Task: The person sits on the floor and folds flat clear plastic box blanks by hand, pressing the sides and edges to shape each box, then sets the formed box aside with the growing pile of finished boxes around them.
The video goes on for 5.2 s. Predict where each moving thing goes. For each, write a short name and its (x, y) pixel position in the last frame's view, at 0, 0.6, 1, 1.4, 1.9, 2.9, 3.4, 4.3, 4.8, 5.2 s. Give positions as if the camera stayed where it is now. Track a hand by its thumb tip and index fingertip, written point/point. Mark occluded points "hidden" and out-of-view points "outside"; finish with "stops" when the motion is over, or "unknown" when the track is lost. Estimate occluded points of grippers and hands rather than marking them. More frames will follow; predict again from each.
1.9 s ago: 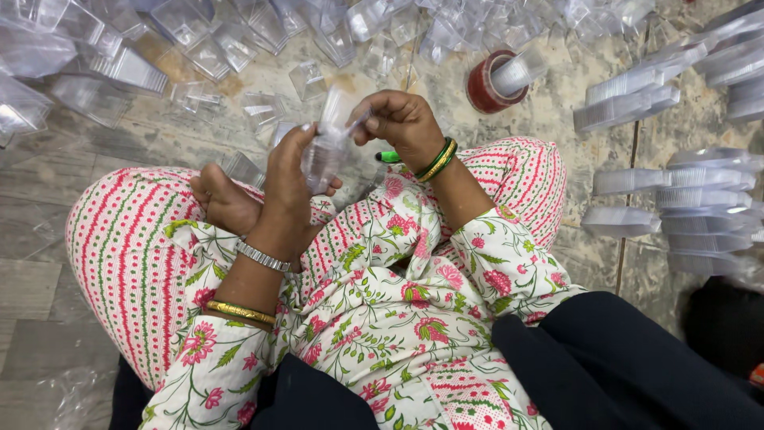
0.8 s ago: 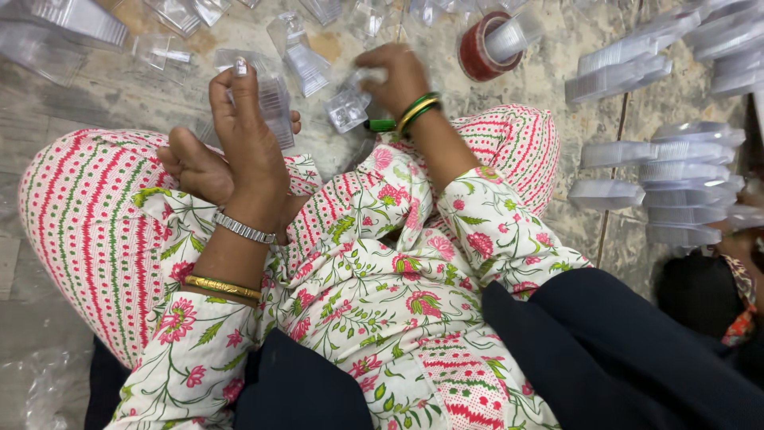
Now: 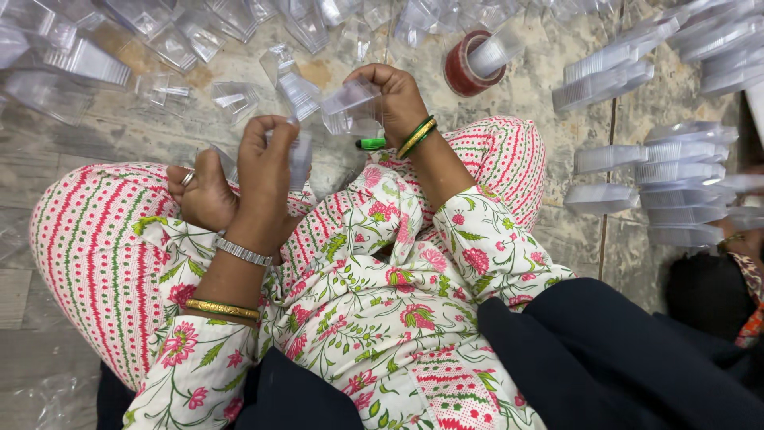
tall stack of clear plastic cups: (295, 155) (309, 149) (306, 147) (296, 159) (294, 159) (300, 157) (301, 159) (301, 141) (310, 135) (323, 139)
short stack of clear plastic cups: hidden hidden hidden hidden hidden (345, 102) (354, 93) (335, 110) (328, 118) hidden
left hand: (293, 125)/(290, 125) (333, 149)/(319, 112) (330, 148)/(314, 109) (313, 144)/(290, 104) (310, 141)/(289, 108) (315, 135)/(297, 116) (316, 139)/(297, 119) (329, 143)/(314, 120) (331, 140)/(308, 101) (339, 151)/(327, 105)
right hand: (353, 97)/(351, 83) (349, 99)/(348, 91) (358, 89)/(357, 83) (544, 41)/(545, 38) unknown

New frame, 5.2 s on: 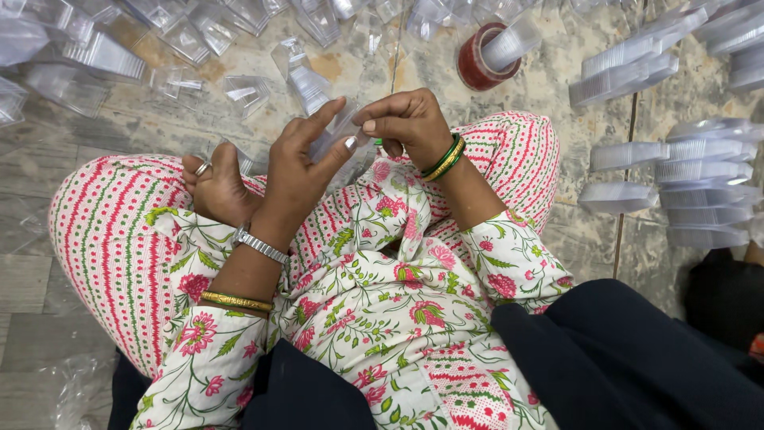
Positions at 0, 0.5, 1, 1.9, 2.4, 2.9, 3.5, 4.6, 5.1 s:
tall stack of clear plastic cups: (334, 134) (263, 118) (271, 123) (337, 143) (353, 139) (333, 125) (293, 135) (308, 142) (326, 158)
left hand: (349, 146)/(339, 100) (244, 94)/(226, 82) (215, 97)/(250, 87) (337, 118)/(322, 115) (358, 130)/(330, 91) (336, 128)/(317, 86) (255, 103)/(268, 87) (268, 105)/(299, 100) (330, 125)/(308, 101)
right hand: (370, 126)/(360, 120) (370, 103)/(364, 99) (377, 97)/(378, 93) (342, 100)/(333, 79) (373, 110)/(361, 101) (263, 172)/(245, 162) (390, 95)/(388, 84) (348, 108)/(344, 94) (361, 89)/(350, 90)

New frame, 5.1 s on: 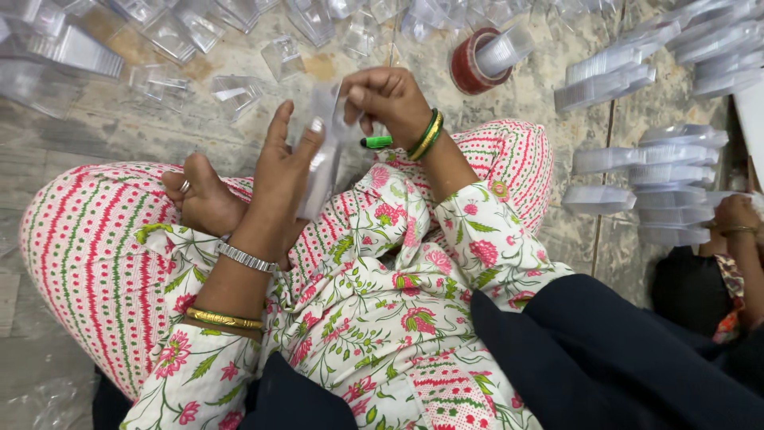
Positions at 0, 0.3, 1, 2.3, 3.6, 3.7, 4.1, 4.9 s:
tall stack of clear plastic cups: (318, 161) (327, 169) (365, 170) (333, 161) (278, 140) (275, 142) (338, 115) (370, 112)
left hand: (323, 129)/(298, 102) (334, 142)/(304, 99) (372, 159)/(373, 118) (346, 152)/(320, 96) (230, 108)/(271, 86) (222, 112)/(253, 87) (213, 113)/(260, 88) (325, 155)/(321, 123)
right hand: (354, 91)/(342, 92) (338, 128)/(323, 128) (320, 103)/(324, 91) (335, 110)/(324, 107) (333, 112)/(326, 56) (322, 122)/(323, 65) (362, 71)/(326, 60) (384, 117)/(385, 60)

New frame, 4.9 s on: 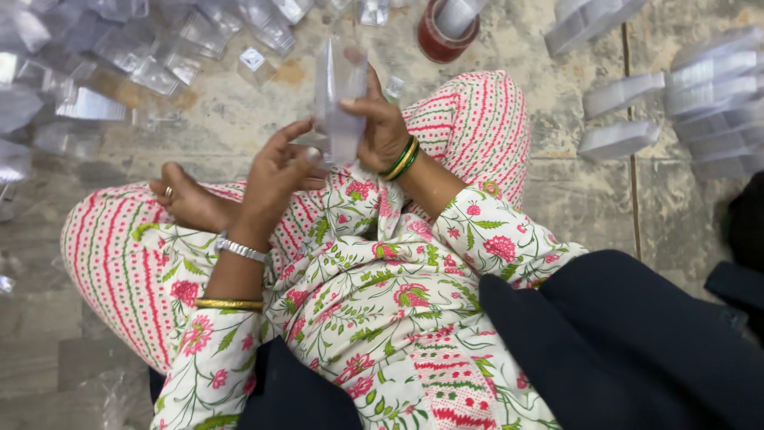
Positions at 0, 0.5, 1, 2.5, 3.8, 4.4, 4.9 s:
tall stack of clear plastic cups: (340, 102) (318, 111) (323, 106) (329, 100) (334, 101) (334, 98) (284, 162)
left hand: (307, 151)/(303, 123) (323, 153)/(294, 115) (330, 146)/(296, 116) (316, 144)/(291, 121) (326, 149)/(293, 123) (321, 153)/(289, 120) (306, 149)/(284, 124)
right hand: (350, 102)/(346, 50) (328, 140)/(328, 50) (342, 132)/(333, 58) (355, 108)/(340, 71) (368, 99)/(345, 73) (360, 103)/(355, 55) unknown

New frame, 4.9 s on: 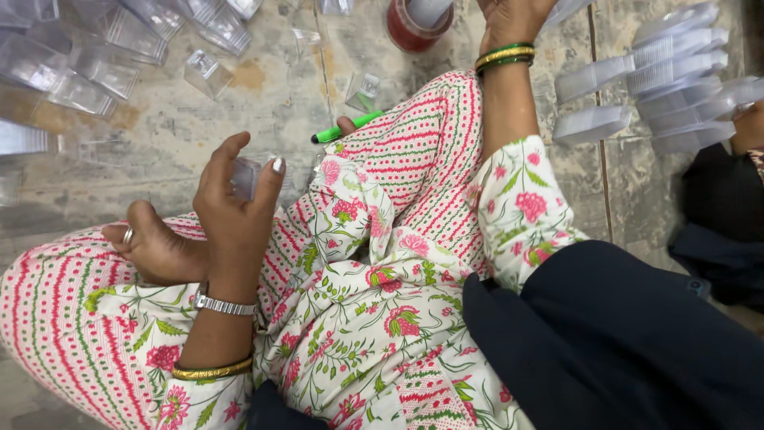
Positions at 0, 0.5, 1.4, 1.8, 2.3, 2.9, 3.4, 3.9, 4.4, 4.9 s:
tall stack of clear plastic cups: (251, 182) (267, 184) (242, 148) (239, 153) (255, 145) (249, 146) outside (581, 105) hidden hidden
clear plastic cup: (363, 92) (363, 92) (309, 66) (289, 57) (294, 51) hidden hidden hidden hidden hidden
left hand: (274, 165)/(245, 138) (273, 162)/(253, 135) (182, 147)/(251, 139) (181, 145)/(248, 137) (192, 149)/(225, 128) (200, 138)/(256, 122) (178, 135)/(256, 114) (205, 122)/(248, 109) outside outside

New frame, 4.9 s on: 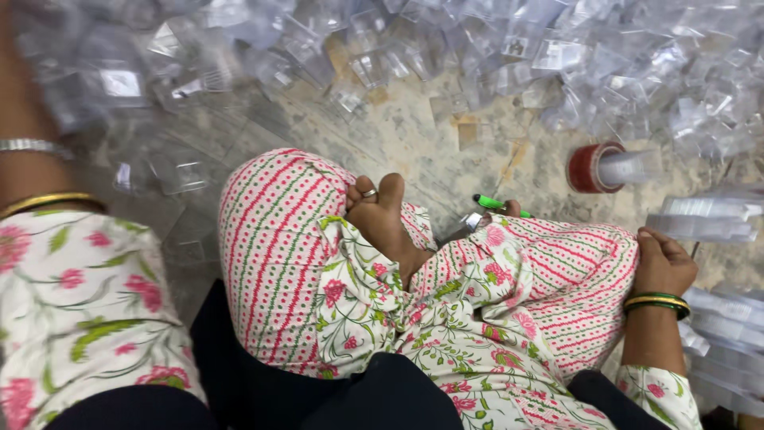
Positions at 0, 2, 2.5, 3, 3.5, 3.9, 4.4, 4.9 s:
left hand: (71, 19)/(7, 3) outside (182, 18)/outside (365, 46)/outside (99, 87)/(75, 65) (169, 54)/(163, 46) (412, 104)/(375, 43) (425, 149)/(430, 114)
right hand: (642, 234)/(644, 229) (660, 235)/(655, 229) (648, 242)/(648, 237) (577, 204)/(583, 191) (502, 158)/(507, 147) (475, 152)/(476, 151) (461, 170)/(476, 141) (480, 171)/(506, 130)

